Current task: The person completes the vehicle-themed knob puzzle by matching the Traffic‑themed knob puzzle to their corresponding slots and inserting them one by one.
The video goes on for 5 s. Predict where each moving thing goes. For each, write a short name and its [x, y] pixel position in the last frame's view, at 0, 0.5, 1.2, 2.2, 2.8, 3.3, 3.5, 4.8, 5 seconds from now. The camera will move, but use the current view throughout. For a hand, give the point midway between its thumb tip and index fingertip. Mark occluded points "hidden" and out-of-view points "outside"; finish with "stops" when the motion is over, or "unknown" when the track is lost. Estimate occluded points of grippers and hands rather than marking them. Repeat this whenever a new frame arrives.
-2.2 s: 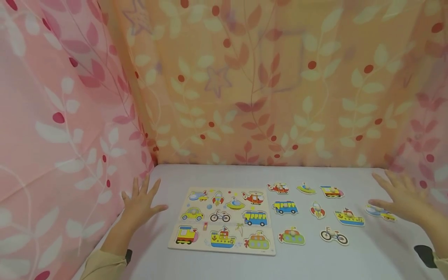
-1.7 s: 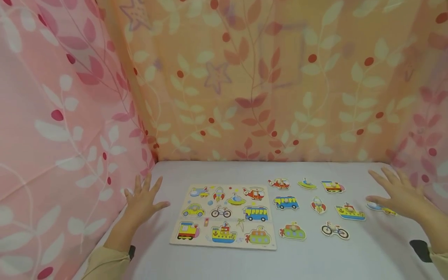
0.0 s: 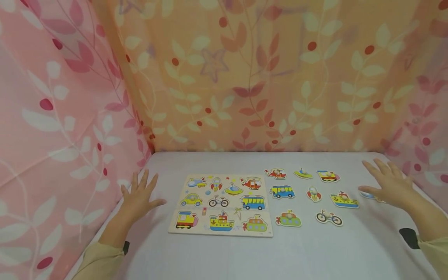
left hand: [159, 190] [163, 198] [171, 206] [175, 207] [178, 209] unknown
right hand: [363, 174] [355, 173] [355, 177] [375, 186] [379, 186] [375, 187] [372, 188] [373, 194] [374, 194]

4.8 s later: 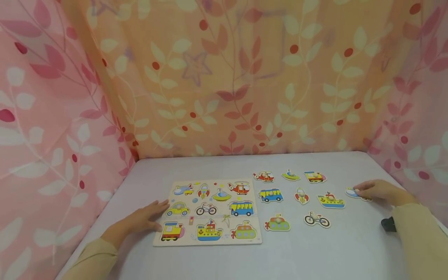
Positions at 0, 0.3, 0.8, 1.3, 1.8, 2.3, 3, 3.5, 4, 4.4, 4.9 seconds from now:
blue and yellow airplane puzzle piece: [358, 194] [358, 194] [355, 192] [352, 189] [349, 187] [339, 185] [326, 183] [317, 183] [306, 184] [298, 184] [288, 183]

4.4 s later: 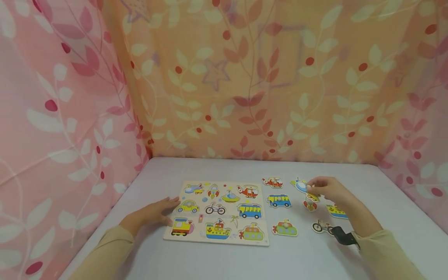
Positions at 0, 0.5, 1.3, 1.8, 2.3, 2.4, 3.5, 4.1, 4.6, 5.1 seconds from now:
blue and yellow airplane puzzle piece: [307, 190] [297, 188] [280, 187] [271, 188] [263, 188] [261, 187] [239, 186] [226, 187] [219, 188] [214, 187]
right hand: [306, 189] [296, 187] [279, 186] [270, 187] [261, 185] [259, 184] [237, 182] [225, 184] [217, 186] [212, 184]

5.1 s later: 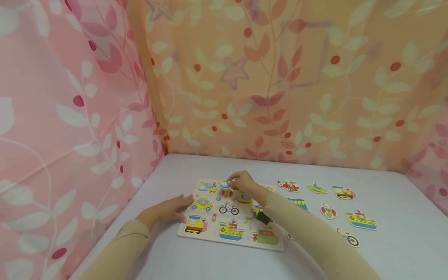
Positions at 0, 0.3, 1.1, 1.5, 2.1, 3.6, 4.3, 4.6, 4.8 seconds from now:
blue and yellow airplane puzzle piece: [228, 187] [224, 186] [216, 186] [211, 185] stops
right hand: [226, 184] [222, 183] [215, 183] [210, 184] [205, 186] [227, 175] [266, 172] [283, 175] [295, 178]

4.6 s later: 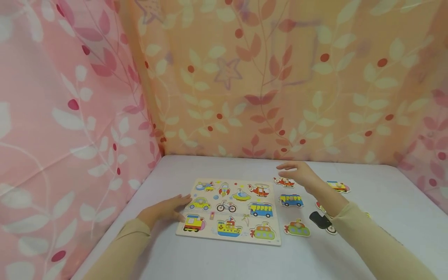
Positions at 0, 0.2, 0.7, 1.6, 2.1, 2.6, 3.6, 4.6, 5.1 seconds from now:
right hand: [278, 172] [289, 175] [309, 182] [323, 192] [327, 198] [326, 199] [323, 204] [324, 204] [320, 197]

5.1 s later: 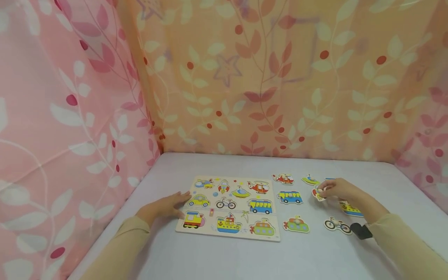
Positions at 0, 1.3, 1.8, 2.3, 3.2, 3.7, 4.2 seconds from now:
red-finned rocket puzzle piece: [318, 194] [292, 185] [281, 186] [271, 184] [254, 181] [246, 180] [236, 183]
right hand: [319, 194] [290, 187] [279, 186] [269, 184] [253, 180] [244, 181] [235, 182]

